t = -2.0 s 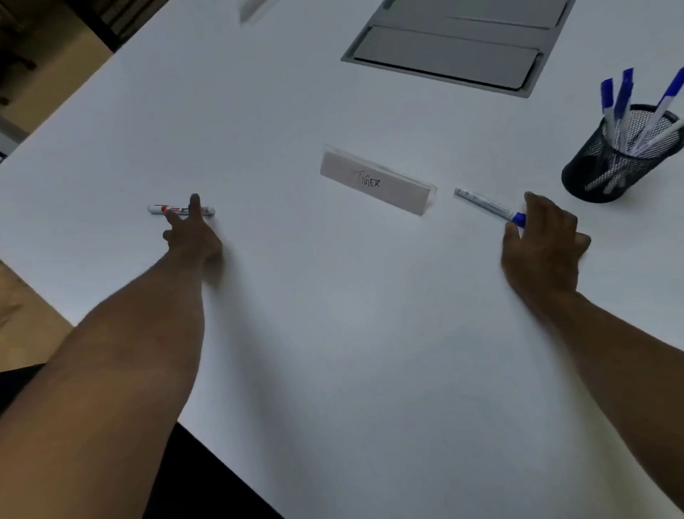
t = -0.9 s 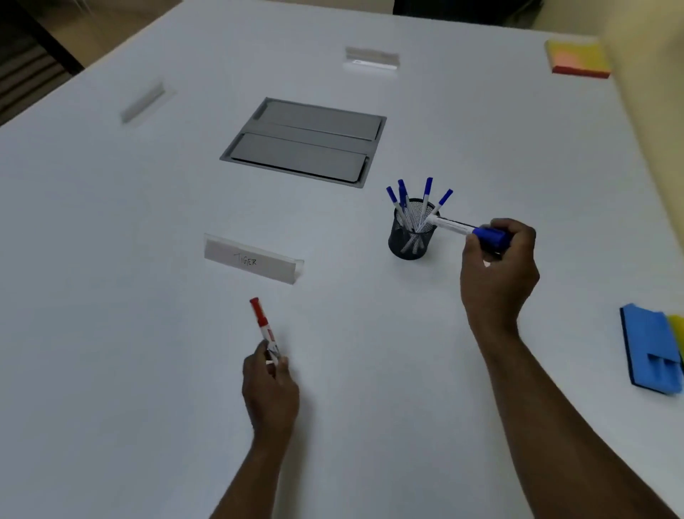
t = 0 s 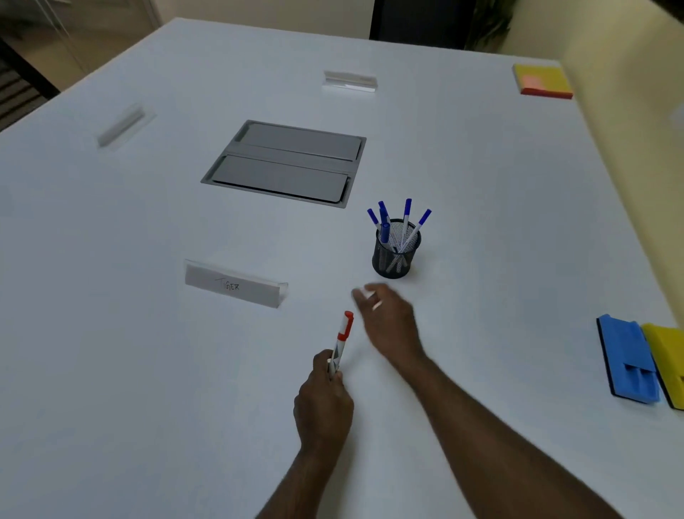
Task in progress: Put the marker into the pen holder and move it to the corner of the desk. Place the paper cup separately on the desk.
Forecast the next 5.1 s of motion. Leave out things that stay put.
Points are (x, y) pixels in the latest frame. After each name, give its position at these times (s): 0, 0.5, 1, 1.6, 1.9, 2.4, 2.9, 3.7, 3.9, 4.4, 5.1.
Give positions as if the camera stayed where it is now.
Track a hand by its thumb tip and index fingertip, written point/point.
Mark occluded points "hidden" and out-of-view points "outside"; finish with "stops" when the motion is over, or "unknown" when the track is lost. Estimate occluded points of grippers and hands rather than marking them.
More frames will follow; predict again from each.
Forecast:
red-capped marker: (340, 345) (440, 232) (410, 234) (412, 235) (415, 234) (530, 310) outside outside outside stops
blue-capped marker: (385, 240) (385, 240) (385, 240) (385, 240) (385, 233) (486, 297) (683, 420) outside outside stops
black mesh pen holder with pens: (395, 249) (395, 249) (395, 249) (396, 247) (398, 249) (485, 311) (651, 428) outside outside stops
white paper cup: hidden hidden hidden hidden hidden outside outside outside outside outside (590, 468)
left hand: (334, 369)/(329, 352) (376, 402)/(332, 347) (377, 404)/(337, 361) (377, 406)/(342, 361) (375, 406)/(340, 360) (370, 406)/(335, 358) (375, 409)/(339, 360) (376, 410)/(340, 362) (378, 412)/(341, 363) (378, 411)/(341, 364) (419, 442)/(385, 379)
right hand: (353, 293)/(364, 289) (425, 235)/(441, 226) (394, 233)/(417, 226) (372, 253)/(422, 230) (378, 251)/(418, 233) (468, 319)/(527, 301) (651, 437)/outside outside outside outside (620, 476)/(578, 450)

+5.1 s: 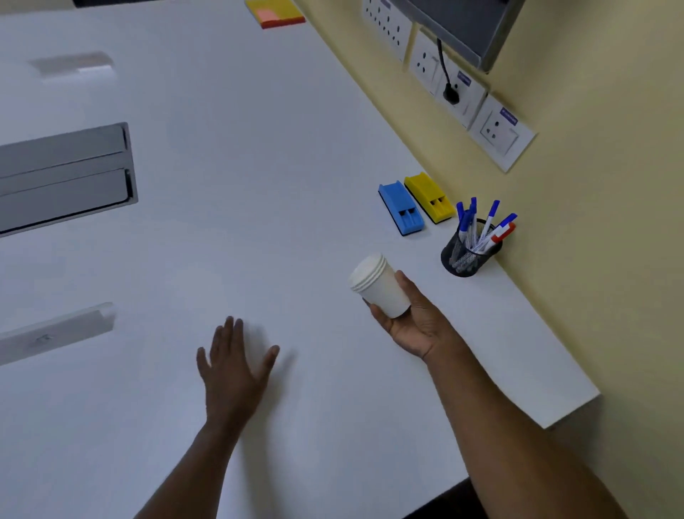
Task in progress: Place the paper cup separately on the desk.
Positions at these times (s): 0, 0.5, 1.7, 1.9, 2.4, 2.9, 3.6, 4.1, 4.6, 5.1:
white paper cup: hidden hidden (161, 353) (152, 303) (164, 278) stops
white paper cup: (382, 287) (280, 334) (150, 396) (124, 422) (119, 430) (100, 443) hidden hidden hidden hidden
left hand: (277, 348)/(238, 324) (293, 334)/(273, 318) (179, 392)/(122, 374) (149, 410)/(99, 403) (140, 417)/(93, 416) (124, 427)/(64, 433) unknown
right hand: (389, 279)/(374, 281) (291, 317)/(274, 326) (168, 346)/(169, 345) (163, 303)/(164, 303) (166, 287)/(171, 285) (128, 405)/(125, 399) unknown

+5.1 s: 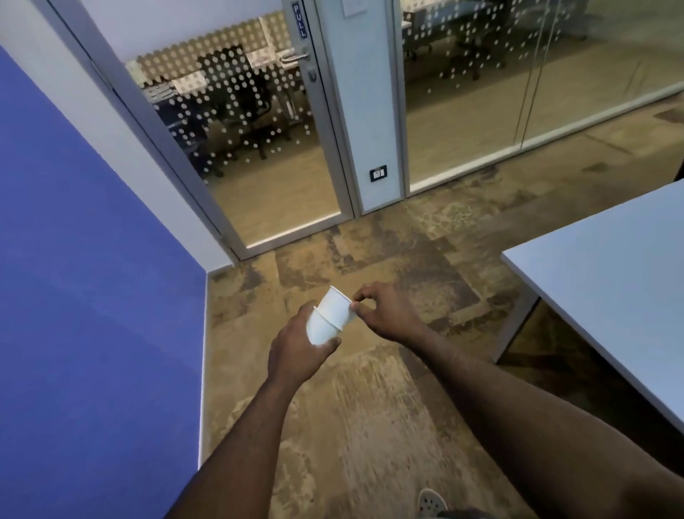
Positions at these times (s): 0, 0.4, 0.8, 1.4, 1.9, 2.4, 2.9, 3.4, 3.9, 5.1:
white paper cup: (336, 306) (354, 243) (403, 184) (523, 140) (654, 174) outside outside outside stops
white paper cup: (322, 329) (341, 250) (389, 182) (509, 131) (618, 146) outside outside outside outside outside
left hand: (340, 339)/(315, 302) (352, 257)/(340, 236) (394, 188)/(394, 175) (511, 139)/(516, 127) (617, 151)/(646, 141) outside outside outside outside outside
right hand: (353, 303)/(352, 303) (365, 240)/(365, 242) (409, 177)/(410, 177) (529, 130)/(531, 133) (660, 152)/(659, 154) outside outside outside outside outside

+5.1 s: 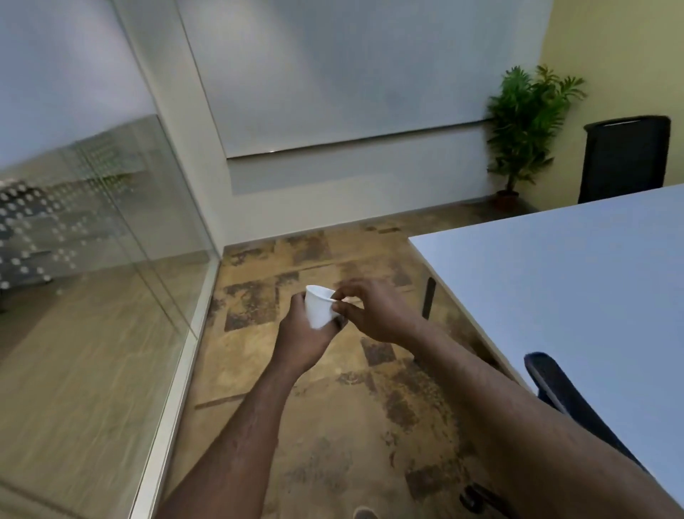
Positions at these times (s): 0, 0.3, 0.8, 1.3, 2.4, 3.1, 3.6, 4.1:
white paper cup: (320, 306) (292, 308) (307, 267) (351, 209) (460, 176) (559, 184) (644, 219) (683, 241)
left hand: (342, 313)/(313, 294) (309, 312)/(289, 298) (318, 268)/(306, 259) (350, 216)/(348, 210) (453, 178)/(464, 176) (547, 186)/(562, 188) (584, 221)/(615, 225) (587, 225)/(629, 229)
right hand: (332, 304)/(329, 300) (304, 310)/(303, 306) (319, 261)/(318, 261) (358, 208)/(360, 207) (461, 176)/(465, 177) (554, 184)/(559, 187) (630, 219)/(641, 223) (670, 238)/(680, 246)

